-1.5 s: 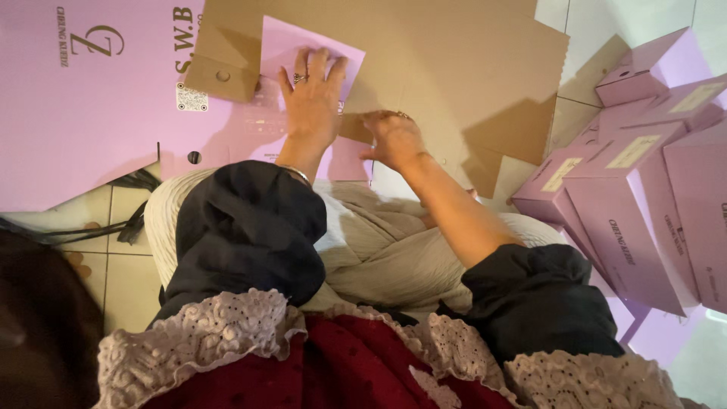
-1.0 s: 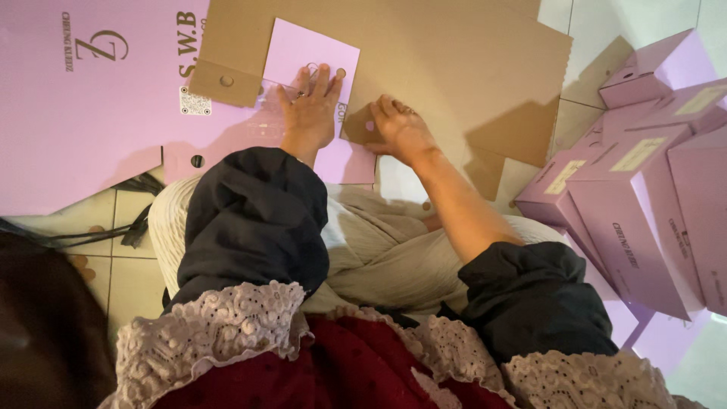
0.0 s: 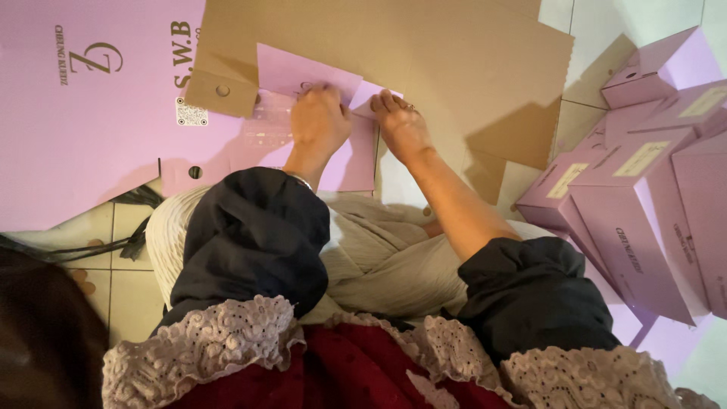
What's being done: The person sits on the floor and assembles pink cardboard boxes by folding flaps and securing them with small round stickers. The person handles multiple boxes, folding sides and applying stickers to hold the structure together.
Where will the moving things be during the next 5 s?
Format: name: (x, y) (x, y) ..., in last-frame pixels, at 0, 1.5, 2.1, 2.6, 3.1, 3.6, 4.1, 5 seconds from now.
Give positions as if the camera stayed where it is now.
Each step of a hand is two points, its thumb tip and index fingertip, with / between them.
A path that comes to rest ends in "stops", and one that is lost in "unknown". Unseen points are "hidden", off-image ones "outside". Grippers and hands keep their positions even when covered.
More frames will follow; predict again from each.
pink and brown cardboard box blank: (392, 62) (394, 62) (396, 61) (404, 82) (401, 112) (376, 114) (412, 83) (366, 64)
left hand: (343, 111)/(339, 104) (335, 65)/(340, 72) (362, 88)/(342, 69) (230, 18)/outside (245, 33)/outside (275, 48)/(274, 3) (329, 60)/(329, 26) (344, 81)/(338, 41)
right hand: (384, 113)/(376, 98) (414, 116)/(412, 108) (375, 95)/(398, 93) (604, 35)/(584, 32) (624, 3)/outside (460, 52)/(465, 47) (541, 20)/(537, 27) (391, 183)/(370, 115)

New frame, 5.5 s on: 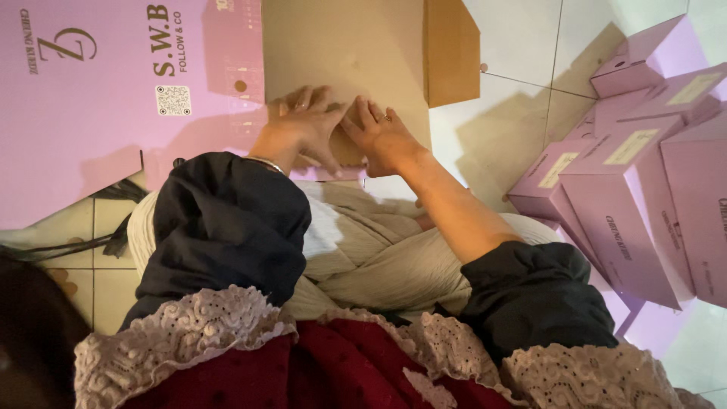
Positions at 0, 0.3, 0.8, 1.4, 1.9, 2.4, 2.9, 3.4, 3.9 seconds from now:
pink and brown cardboard box blank: (346, 57) (343, 46) (343, 54) (347, 42) (345, 46) (343, 31) (281, 22) (290, 24) (294, 39)
left hand: (331, 177)/(344, 100) (319, 134)/(328, 120) (317, 130)/(308, 108) (313, 115)/(306, 76) (293, 114)/(299, 79) (306, 102)/(311, 70) (377, 139)/(355, 76) (273, 124)/(294, 114) (136, 93)/(146, 86)
right hand: (373, 161)/(343, 112) (376, 139)/(355, 109) (368, 119)/(368, 105) (377, 135)/(374, 84) (376, 141)/(367, 95) (443, 95)/(455, 87) (336, 122)/(324, 116) (383, 105)/(384, 56) (370, 119)/(348, 98)

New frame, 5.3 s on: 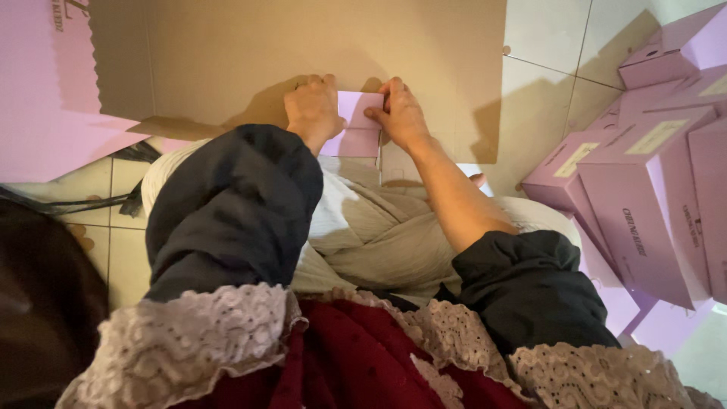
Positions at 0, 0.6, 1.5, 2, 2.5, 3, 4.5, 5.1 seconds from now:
pink and brown cardboard box blank: (307, 57) (298, 42) (277, 24) (277, 39) (280, 40) (281, 38) (364, 17) (348, 22)
left hand: (338, 117)/(326, 87) (328, 107)/(312, 64) (282, 38)/(260, 6) (335, 117)/(337, 110) (348, 99)/(323, 51) (358, 104)/(362, 49) (360, 139)/(372, 62) (331, 112)/(341, 89)
right hand: (367, 111)/(383, 90) (396, 177)/(373, 98) (382, 143)/(363, 88) (382, 109)/(374, 100) (391, 116)/(407, 62) (391, 113)/(410, 72) (375, 104)/(363, 113) (399, 80)/(395, 75)

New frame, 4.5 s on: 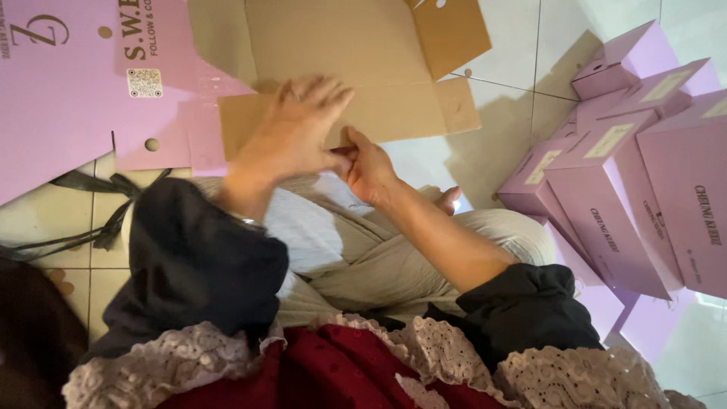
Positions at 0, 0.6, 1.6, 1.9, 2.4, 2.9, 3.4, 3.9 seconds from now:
pink and brown cardboard box blank: (335, 51) (321, 56) (315, 70) (312, 72) (311, 68) (324, 53) (347, 38) (352, 38)
left hand: (340, 163)/(345, 91) (312, 140)/(320, 118) (297, 132)/(323, 128) (272, 98)/(251, 109) (195, 124)/(213, 102) (244, 74)/(241, 38) (293, 70)/(313, 37) (310, 63)/(305, 23)
right hand: (353, 129)/(342, 138) (373, 106)/(370, 101) (409, 135)/(412, 128) (413, 136)/(417, 124) (419, 134)/(416, 123) (425, 112)/(417, 92) (364, 75)/(376, 78) (357, 83)/(371, 83)

